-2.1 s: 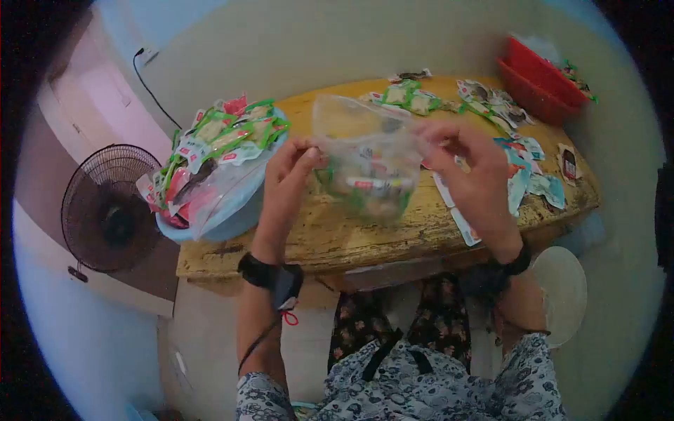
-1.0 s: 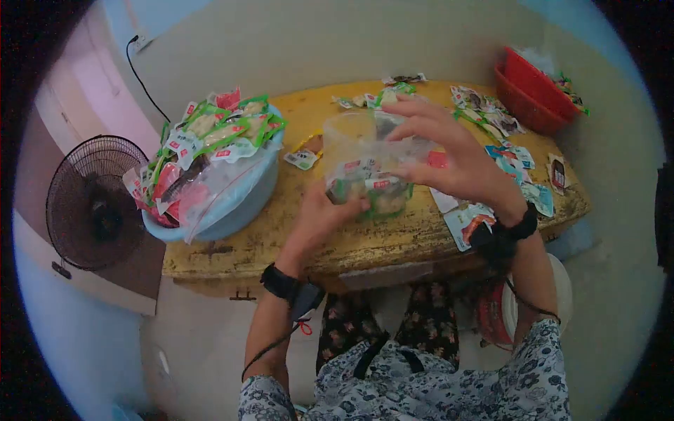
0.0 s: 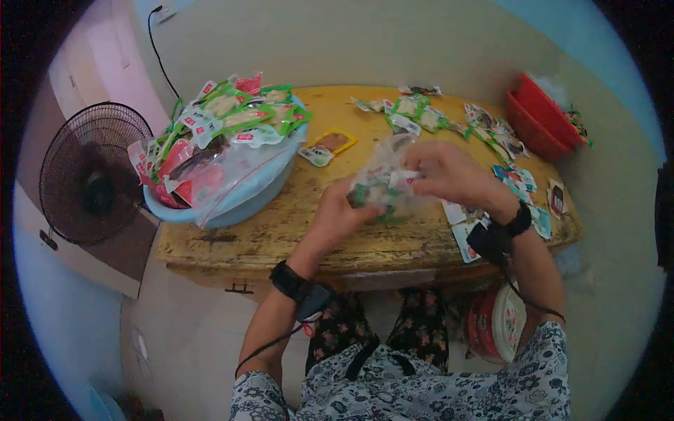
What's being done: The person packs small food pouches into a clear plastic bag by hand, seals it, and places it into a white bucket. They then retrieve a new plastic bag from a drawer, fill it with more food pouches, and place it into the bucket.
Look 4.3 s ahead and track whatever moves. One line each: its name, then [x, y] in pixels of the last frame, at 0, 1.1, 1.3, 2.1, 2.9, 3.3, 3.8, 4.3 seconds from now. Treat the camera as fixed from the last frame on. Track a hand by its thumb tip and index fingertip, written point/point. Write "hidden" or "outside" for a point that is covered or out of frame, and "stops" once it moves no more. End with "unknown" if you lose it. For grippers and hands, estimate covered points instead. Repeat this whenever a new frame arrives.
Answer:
clear zip bag of green pouches: [385, 184] [402, 197] [403, 194] [404, 191] [407, 197] [401, 194] [429, 211] [420, 218]
left hand: [381, 209]/[377, 180] [382, 189]/[385, 179] [389, 186]/[391, 175] [395, 232]/[370, 181] [403, 210]/[385, 177] [391, 200]/[360, 159] [434, 176]/[445, 169] [421, 206]/[428, 203]
right hand: [407, 188]/[411, 174] [429, 203]/[429, 183] [442, 182]/[444, 171] [461, 148]/[463, 119] [442, 202]/[454, 159] [415, 224]/[421, 197] [420, 228]/[427, 202] [419, 230]/[425, 206]

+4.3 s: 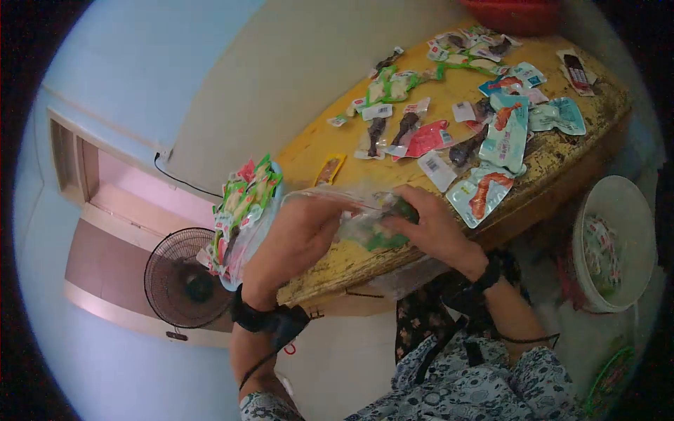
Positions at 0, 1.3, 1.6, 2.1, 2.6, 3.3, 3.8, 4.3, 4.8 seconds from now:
clear zip bag of green pouches: [369, 219] [369, 216] [368, 214] [352, 216] [348, 205] [334, 201] [330, 205] [332, 202] [340, 207]
left hand: [338, 218]/[350, 209] [335, 207]/[332, 196] [293, 243]/[249, 213] [333, 224]/[333, 210] [318, 207]/[320, 203] [288, 195]/[283, 187] [285, 198]/[281, 200] [274, 196]/[277, 206] [322, 149]/[307, 134]
right hand: [386, 225]/[392, 195] [379, 196]/[373, 182] [389, 190]/[381, 175] [369, 191]/[360, 170] [370, 168]/[362, 164] [345, 134]/[348, 140] [339, 121]/[337, 128] [351, 118]/[348, 123] [347, 124]/[345, 126]

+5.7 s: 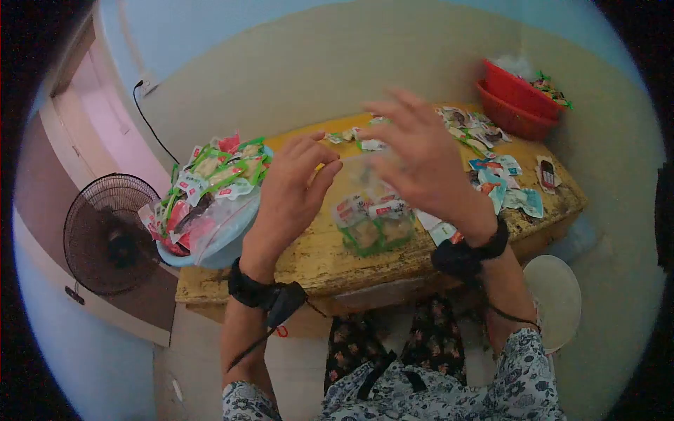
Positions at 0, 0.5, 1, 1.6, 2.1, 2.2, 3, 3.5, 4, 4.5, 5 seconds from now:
clear zip bag of green pouches: [373, 208] [370, 208] [374, 205] [370, 199] [373, 207] [374, 212] [380, 230] [450, 235] [532, 303] [505, 326] [500, 324]
left hand: [338, 167]/[331, 162] [331, 171]/[325, 164] [331, 197]/[342, 191] [325, 190]/[335, 190] [333, 191]/[319, 170] [335, 198]/[321, 173] [337, 228]/[347, 221] [325, 253]/[327, 243] [320, 267]/[317, 255] [327, 261]/[326, 258] [332, 265]/[326, 260]
right hand: [378, 151]/[374, 133] [411, 151]/[413, 143] [416, 172]/[407, 171] [414, 174]/[407, 184] [413, 180]/[413, 191] [413, 185]/[415, 194] [384, 219]/[382, 203] [461, 216]/[457, 212] [541, 292]/[543, 294] [510, 324]/[513, 323] [490, 337]/[493, 336]

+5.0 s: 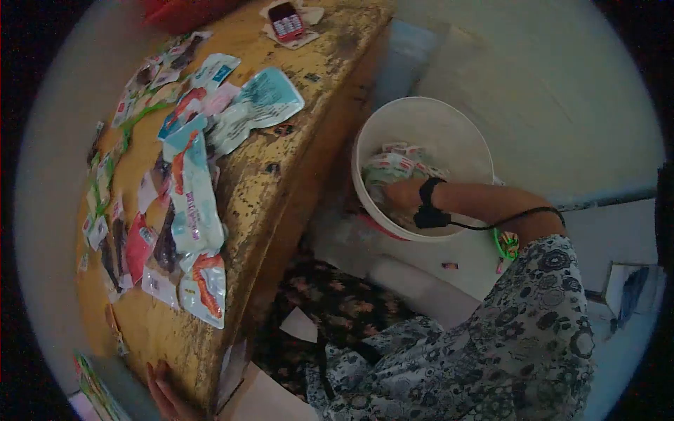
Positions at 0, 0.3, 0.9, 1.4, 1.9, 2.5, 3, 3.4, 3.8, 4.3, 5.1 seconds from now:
clear zip bag of green pouches: [394, 181] [398, 165] [427, 155] stops
clear zip bag with red seal line: [234, 370] [234, 370] [234, 370] [218, 361] [245, 418] outside outside outside [149, 388] [150, 374] [150, 392]
left hand: [158, 379]/[154, 368] [162, 374]/[156, 360] [119, 405]/[104, 386] outside outside outside outside outside unknown
right hand: [396, 207]/[398, 201] [392, 195]/[391, 190] [371, 248]/[358, 244] [244, 365]/[239, 349] outside outside outside outside/[164, 409] [109, 363]/[103, 354] [117, 344]/[101, 323] [132, 383]/[121, 370]

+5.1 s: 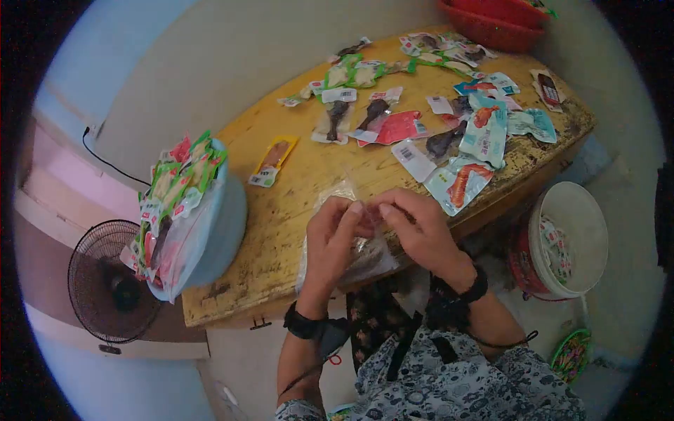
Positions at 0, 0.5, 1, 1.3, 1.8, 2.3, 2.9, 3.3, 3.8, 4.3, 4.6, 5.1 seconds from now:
teal and white food pouch: [485, 129] [485, 129] [485, 129] [485, 129] [485, 129] [473, 122] [459, 112] [448, 120] [438, 91] [425, 205] [427, 208] [411, 236]
light blue pouch with orange food picture: [459, 184] [459, 184] [459, 184] [459, 184] [452, 183] [427, 171] [407, 147] stops
clear pouch of dark meat with barcode label: [433, 148] [433, 148] [433, 148] [433, 148] [433, 148] [416, 128] [402, 102] stops
left hand: [361, 209]/[361, 210] [362, 217]/[355, 213] [362, 221]/[347, 213] [349, 218]/[337, 206] [359, 220]/[344, 208] [363, 225]/[349, 211] [362, 227]/[353, 218] [363, 225]/[353, 220] [366, 224]/[355, 216] [372, 228]/[362, 207] [361, 224]/[351, 196] [402, 240]/[416, 211]
right hand: [383, 214]/[379, 204] [370, 222]/[376, 210] [377, 221]/[381, 215] [380, 218]/[382, 210] [454, 216]/[449, 180] [430, 199]/[424, 170] [427, 157]/[419, 140] [478, 121]/[459, 106] [472, 100]/[465, 90] [460, 200]/[453, 188] [463, 211]/[455, 199] [427, 218]/[417, 215]

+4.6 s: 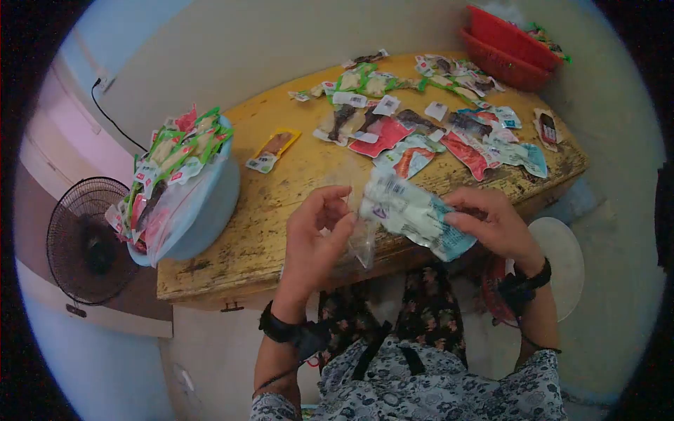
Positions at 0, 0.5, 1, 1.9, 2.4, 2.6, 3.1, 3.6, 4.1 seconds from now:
clear zip bag with red seal line: [337, 221] [328, 228] [322, 202] [335, 209] [330, 213] [330, 212] [336, 210] [342, 205] [337, 209]
teal and white food pouch: [417, 214] [399, 237] [371, 207] [333, 208] [314, 218] [321, 218] [331, 223] stops
left hand: [353, 220]/[348, 192] [390, 239]/[408, 214] [357, 242]/[360, 222] [355, 232]/[347, 210] [283, 212]/[269, 191] [284, 225]/[282, 201] [318, 213]/[320, 201] [333, 220]/[338, 202] [332, 222]/[335, 208]
right hand: [450, 222]/[444, 211] [416, 223]/[406, 220] [404, 208]/[399, 203] [379, 219]/[374, 204] [364, 221]/[351, 201] [366, 218]/[352, 200] [375, 204]/[367, 188] [416, 211]/[409, 200] [532, 167]/[535, 143]

